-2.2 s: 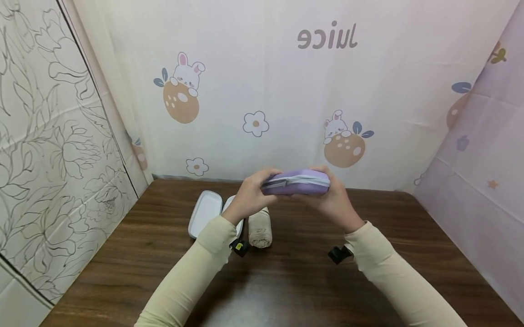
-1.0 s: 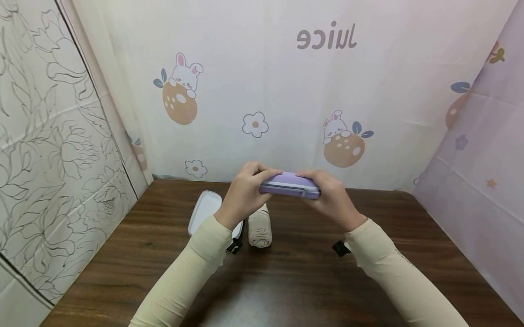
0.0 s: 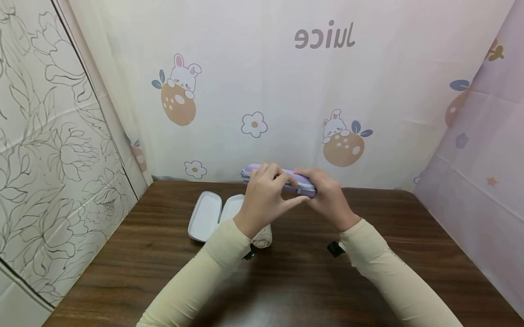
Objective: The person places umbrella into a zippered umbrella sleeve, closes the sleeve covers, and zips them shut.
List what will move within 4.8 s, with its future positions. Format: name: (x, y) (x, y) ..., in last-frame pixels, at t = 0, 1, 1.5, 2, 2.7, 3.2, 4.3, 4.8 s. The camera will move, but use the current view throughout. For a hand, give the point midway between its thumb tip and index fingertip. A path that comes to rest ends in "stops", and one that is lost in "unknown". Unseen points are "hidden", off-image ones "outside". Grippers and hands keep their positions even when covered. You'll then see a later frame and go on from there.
left hand: (308, 195) (302, 190) (296, 189) (289, 187) (280, 186) (271, 185) (263, 184) (261, 182)

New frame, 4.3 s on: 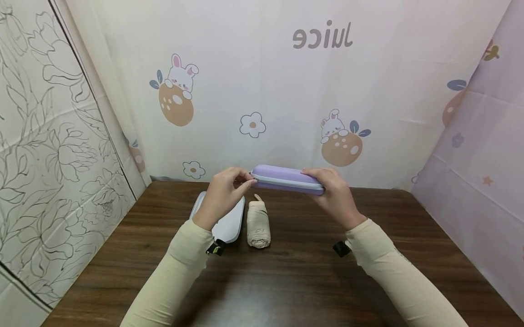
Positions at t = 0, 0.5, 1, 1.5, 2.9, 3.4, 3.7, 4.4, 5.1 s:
left hand: (261, 184) (259, 182) (261, 183) (260, 184) (256, 178) (259, 177) (269, 182) (275, 183) (285, 186)
right hand: (312, 183) (312, 182) (313, 183) (312, 183) (314, 182) (316, 182) (315, 182) (313, 179) (298, 182)

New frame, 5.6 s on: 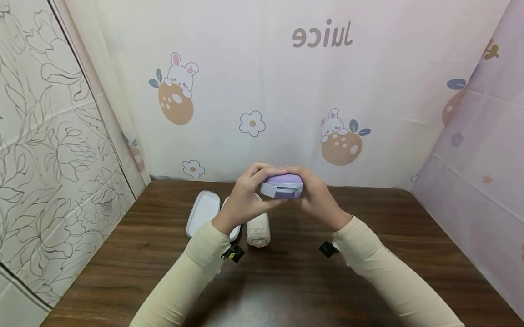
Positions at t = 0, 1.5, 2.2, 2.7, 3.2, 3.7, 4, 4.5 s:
purple zippered umbrella case: (282, 184) (288, 178) stops
left hand: (293, 188) (296, 188) (288, 185) (281, 184) (278, 184) (274, 180) stops
right hand: (294, 182) (302, 178) (308, 176) (307, 176) (309, 176) (308, 176) (304, 177) (305, 179)

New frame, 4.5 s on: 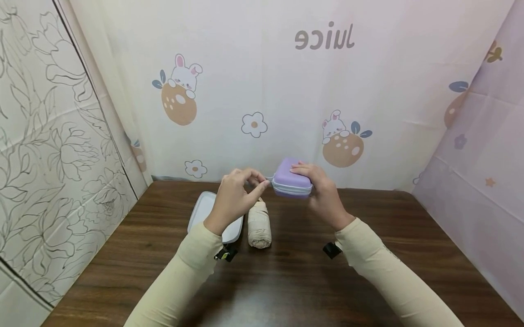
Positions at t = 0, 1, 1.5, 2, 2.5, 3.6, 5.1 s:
purple zippered umbrella case: (291, 178) (290, 183) (290, 181) (300, 195) (312, 212) (317, 224) (317, 222)
left hand: (275, 184) (291, 180) (288, 179) (298, 193) (313, 215) (320, 228) (282, 201)
right hand: (307, 180) (301, 188) (317, 173) (319, 190) (332, 209) (336, 223) (305, 201)

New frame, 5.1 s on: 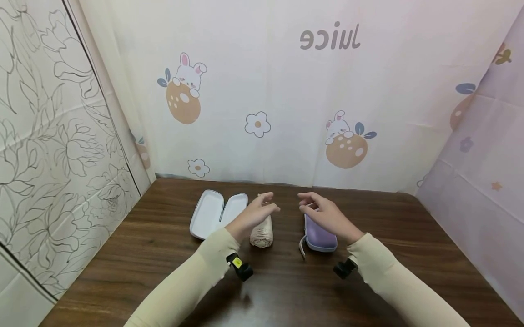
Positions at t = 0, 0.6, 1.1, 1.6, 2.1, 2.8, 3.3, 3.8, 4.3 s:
left hand: (284, 200) (247, 192) (214, 193) (205, 204) (211, 204) (213, 199) (214, 201) stops
right hand: (307, 201) (273, 211) (256, 217) (247, 228) (249, 234) (250, 231) (270, 216) (268, 218) (266, 219)

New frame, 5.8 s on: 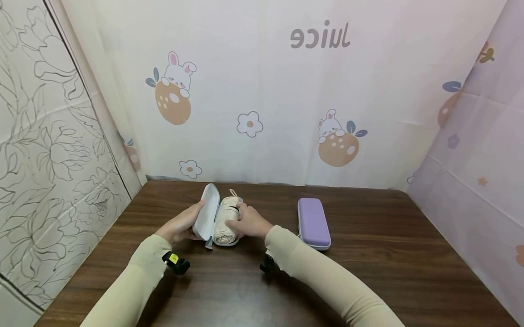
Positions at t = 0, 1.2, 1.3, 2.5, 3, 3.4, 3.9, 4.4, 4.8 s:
cream zippered umbrella case: (215, 218) (217, 217) (217, 217) (218, 217) (218, 216) (220, 216) (225, 216) (231, 219) (231, 219)
left hand: (211, 203) (213, 203) (213, 203) (215, 204) (215, 204) (221, 203) (231, 205) (241, 210) (240, 210)
right hand: (239, 214) (241, 195) (241, 195) (236, 197) (235, 202) (237, 200) (252, 194) (257, 198) (253, 206)

